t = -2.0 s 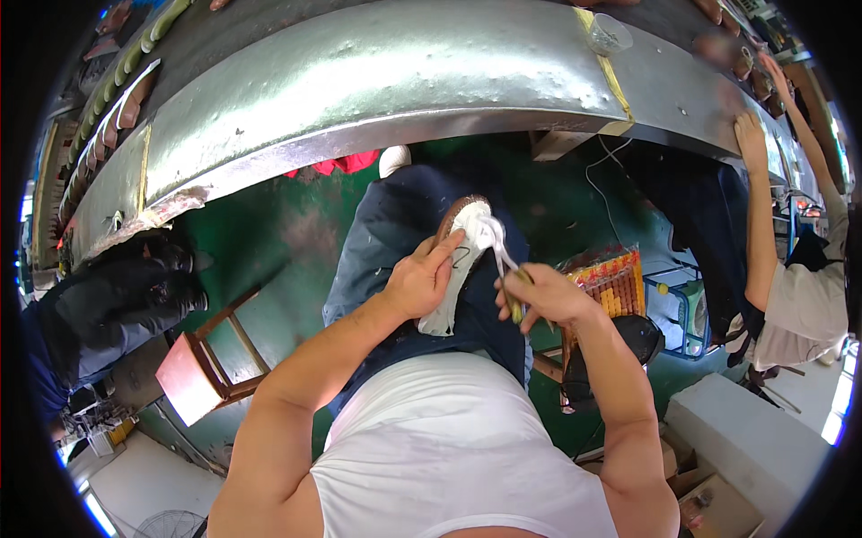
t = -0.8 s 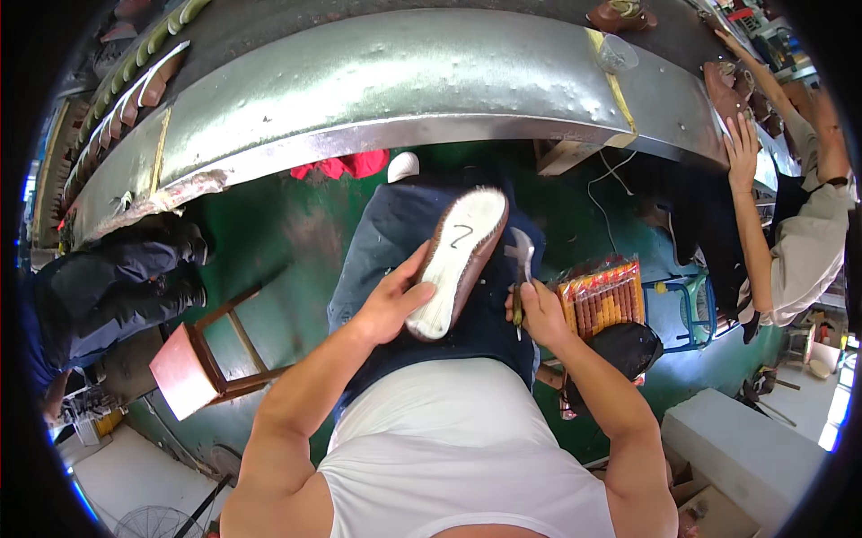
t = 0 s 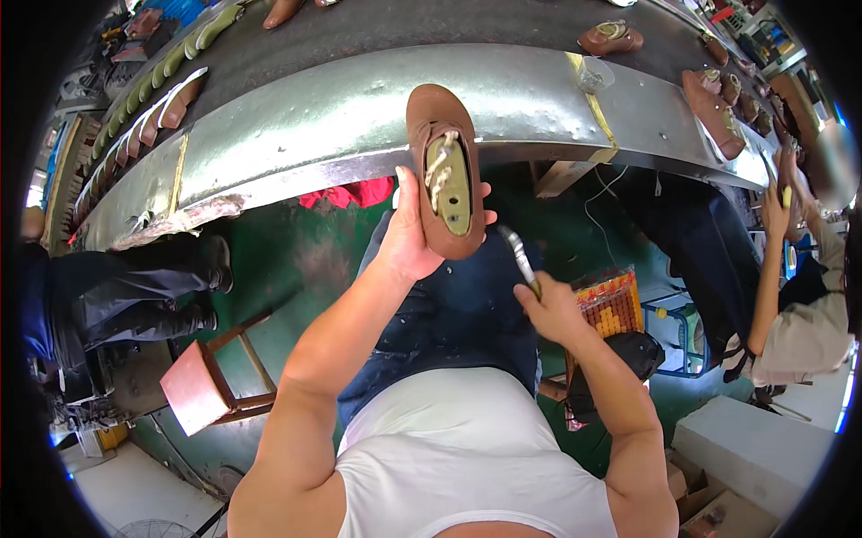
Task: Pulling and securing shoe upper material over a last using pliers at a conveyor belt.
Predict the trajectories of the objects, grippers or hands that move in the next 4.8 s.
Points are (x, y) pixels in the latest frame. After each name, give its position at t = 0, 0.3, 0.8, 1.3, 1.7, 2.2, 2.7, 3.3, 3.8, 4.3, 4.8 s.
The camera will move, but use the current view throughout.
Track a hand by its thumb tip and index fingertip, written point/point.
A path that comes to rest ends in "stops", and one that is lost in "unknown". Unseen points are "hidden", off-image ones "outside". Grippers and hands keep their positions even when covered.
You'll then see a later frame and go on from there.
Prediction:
metal lasting pliers: (521, 260) (519, 221) (511, 278) (497, 207) (549, 130) (527, 141) (561, 157) (489, 107) (495, 107) (539, 140) (651, 113)
brown leather shoe on a last: (444, 171) (440, 174) (453, 166) (453, 92) (487, 42) (490, 33) (475, 32) (477, 37) (482, 36) (484, 48) (536, 7)
left hand: (393, 166)/(464, 165) (392, 183)/(456, 176) (449, 204)/(437, 158) (449, 124)/(426, 91) (482, 36)/(470, 43) (487, 26)/(476, 37) (472, 36)/(456, 30) (472, 55)/(448, 32) (473, 46)/(448, 29) (477, 44)/(456, 39) outside
right hand: (516, 289)/(529, 290) (527, 258)/(533, 247) (531, 316)/(519, 315) (523, 238)/(508, 245) (563, 157)/(540, 169) (539, 162)/(517, 160) (555, 137)/(540, 146) (492, 119)/(472, 138) (504, 119)/(484, 139) (549, 159)/(530, 173) (653, 129)/(661, 117)

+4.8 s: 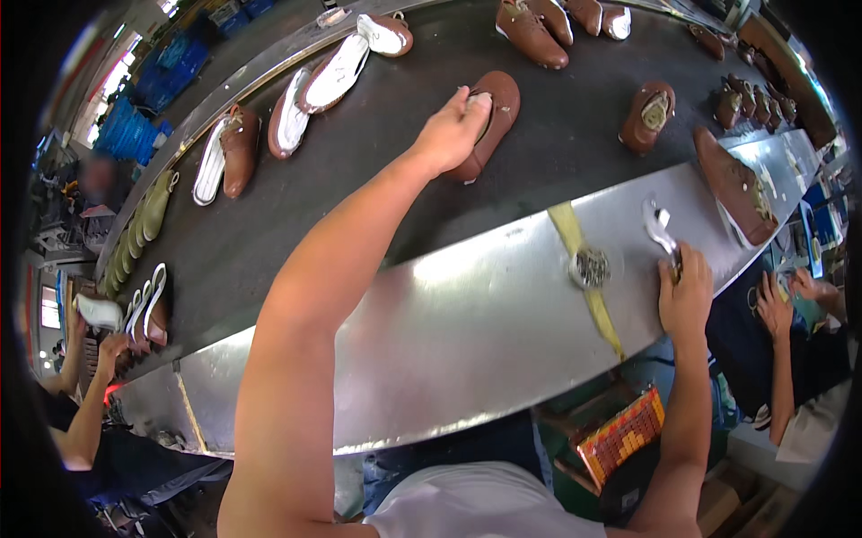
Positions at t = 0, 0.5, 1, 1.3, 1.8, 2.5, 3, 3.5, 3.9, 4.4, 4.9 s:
metal lasting pliers: (664, 239) (668, 263) (653, 233) (652, 258) (557, 434) (476, 478) (470, 454) (494, 441) (501, 448) (497, 464) (482, 468)
brown leather shoe on a last: (387, 35) (390, 25) (322, 110) (363, 475) (477, 523) outside (424, 528) (436, 503) (451, 518) (476, 490) (461, 477)
left hand: (485, 98)/(463, 90) (416, 37)/(368, 36) (282, 159)/(294, 140) (365, 491)/(342, 432) (513, 449)/(492, 413) (434, 463)/(427, 432) (431, 449)/(427, 424) (439, 460)/(429, 436) (445, 486)/(459, 455) (478, 466)/(457, 433) (435, 434)/(444, 419)
right hand: (668, 265)/(678, 243) (669, 280)/(682, 256) (656, 258)/(669, 238) (651, 273)/(665, 252) (546, 457)/(545, 443) (479, 494)/(479, 494) (483, 473)/(493, 464) (481, 471)/(497, 457) (490, 465)/(485, 451) (528, 475)/(520, 455) (496, 481)/(501, 472)

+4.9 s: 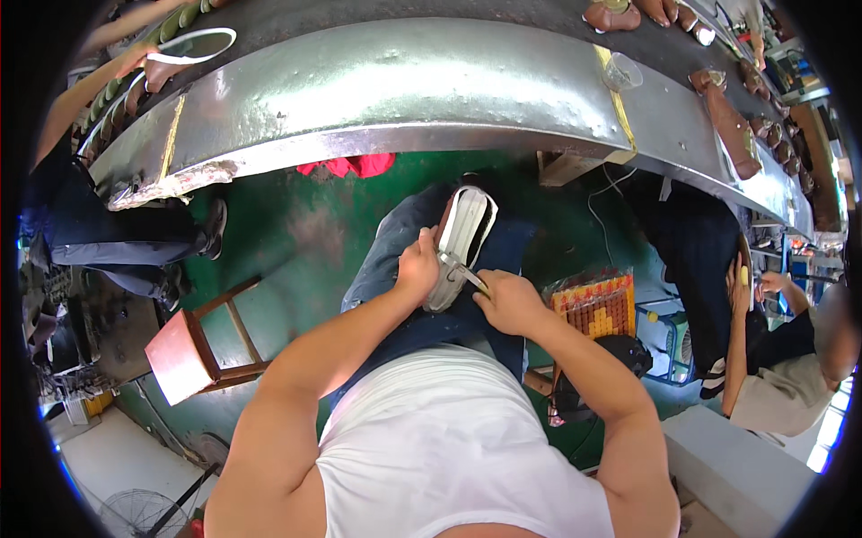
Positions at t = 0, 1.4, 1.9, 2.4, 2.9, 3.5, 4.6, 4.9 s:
metal lasting pliers: (466, 274) (487, 252) (530, 266) (489, 289) (471, 271) (480, 244) (488, 308) (479, 282)
brown leather shoe on a last: (458, 247) (465, 259) (447, 227) (459, 273) (449, 271) (460, 274) stops
left hand: (425, 229)/(433, 229) (444, 286)/(430, 254) (423, 216)/(406, 186) (443, 237)/(462, 236) (436, 242)/(452, 233) (472, 255)/(462, 241) (454, 286)/(432, 240) (455, 299)/(428, 247)
right hand: (477, 295)/(484, 287) (492, 273)/(496, 280) (523, 282)/(516, 286) (512, 318)/(510, 288) (479, 297)/(492, 295) (486, 263)/(501, 266) (503, 325)/(516, 331) (485, 298)/(500, 302)

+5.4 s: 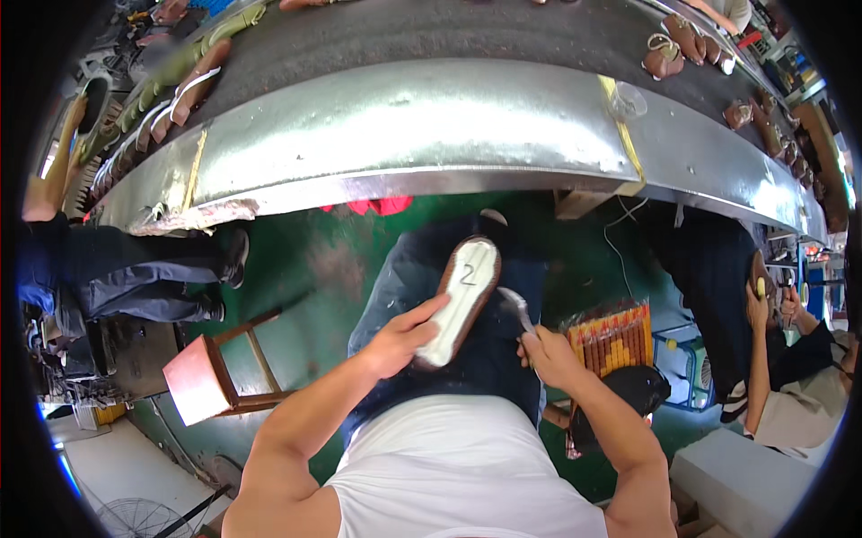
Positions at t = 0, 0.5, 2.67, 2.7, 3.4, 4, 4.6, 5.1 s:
metal lasting pliers: (521, 315) (520, 307) (521, 366) (527, 365) (594, 312) (593, 385) (573, 292) (562, 304)
brown leather shoe on a last: (458, 301) outside hidden hidden (542, 33) stops
brown leather shoe on a last: hidden hidden (305, 118) (305, 118) (305, 118) (305, 118) (455, 298) (470, 304)
left hand: (437, 330)/(443, 298) (463, 25)/(477, 2) (340, 363)/(341, 367) (341, 363)/(338, 365) (344, 336)/(339, 341) (336, 273)/(320, 254) (417, 347)/(403, 295) (497, 265)/(493, 230)
right hand: (524, 335)/(523, 348) (525, 314)/(515, 332) (518, 403)/(525, 383) (520, 405)/(526, 385) (573, 336)/(590, 330) (601, 405)/(609, 391) (560, 322)/(561, 313) (553, 339)/(556, 329)

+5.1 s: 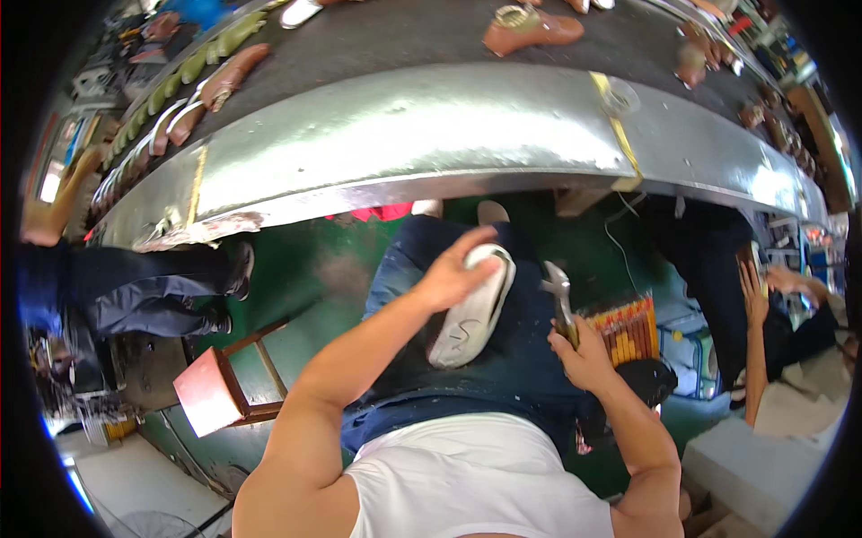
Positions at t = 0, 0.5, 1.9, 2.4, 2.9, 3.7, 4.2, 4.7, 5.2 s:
metal lasting pliers: (562, 303) (482, 315) (470, 265) (462, 269) (513, 280) (496, 342) (508, 317) (517, 315) (558, 323)
brown leather shoe on a last: (471, 307) (443, 320) (437, 314) (431, 299) (470, 312) (486, 324) (485, 313) (496, 312) (489, 299)
left hand: (496, 267)/(491, 233) (439, 284)/(438, 248) (418, 289)/(415, 259) (390, 270)/(403, 269) (456, 305)/(456, 283) (459, 315)/(472, 300) (460, 319)/(461, 291) (481, 347)/(499, 311) (456, 328)/(457, 281)
right hand: (554, 337)/(557, 327) (488, 350)/(480, 343) (450, 311)/(474, 291) (440, 300)/(465, 289) (495, 320)/(501, 311) (526, 353)/(527, 343) (528, 337)/(531, 322) (521, 323)/(534, 322) (542, 351)/(544, 341)

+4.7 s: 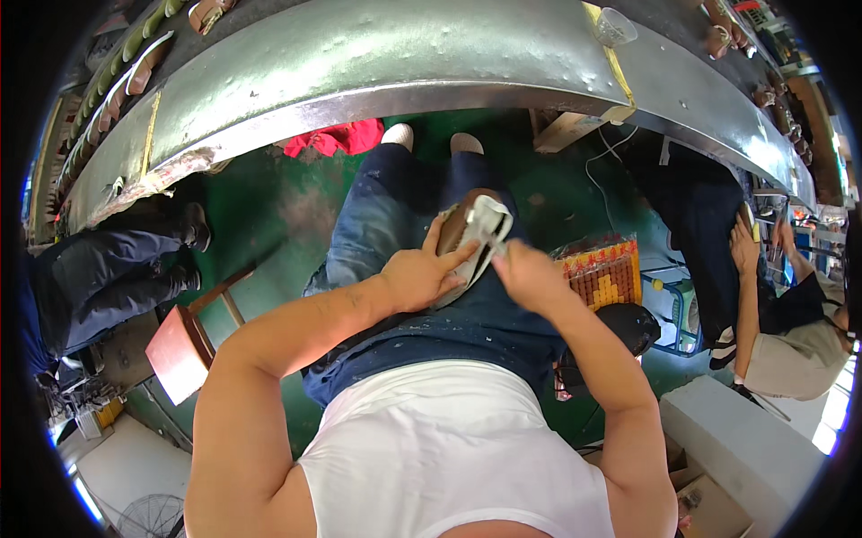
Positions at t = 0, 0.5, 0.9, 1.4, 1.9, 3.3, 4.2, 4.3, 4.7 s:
metal lasting pliers: (493, 249) (538, 259) (534, 259) (483, 254) (465, 238) (462, 266) (486, 305) (492, 307) (489, 237)
brown leather shoe on a last: (470, 245) (462, 225) (452, 222) (463, 237) (446, 238) (450, 243) (465, 235) (461, 243) (451, 229)
left hand: (454, 284)/(473, 244) (425, 261)/(425, 207) (487, 162)/(472, 148) (439, 240)/(443, 230) (422, 213)/(452, 213) (456, 217)/(458, 219) (460, 264)/(433, 217) (453, 299)/(427, 241) (440, 264)/(439, 220)
right hand: (497, 257)/(512, 257) (520, 288)/(522, 278) (519, 286)/(519, 277) (505, 282)/(503, 250) (479, 262)/(491, 259) (495, 275)/(497, 259) (505, 325)/(509, 331) (508, 324)/(509, 331) (502, 257)/(514, 250)

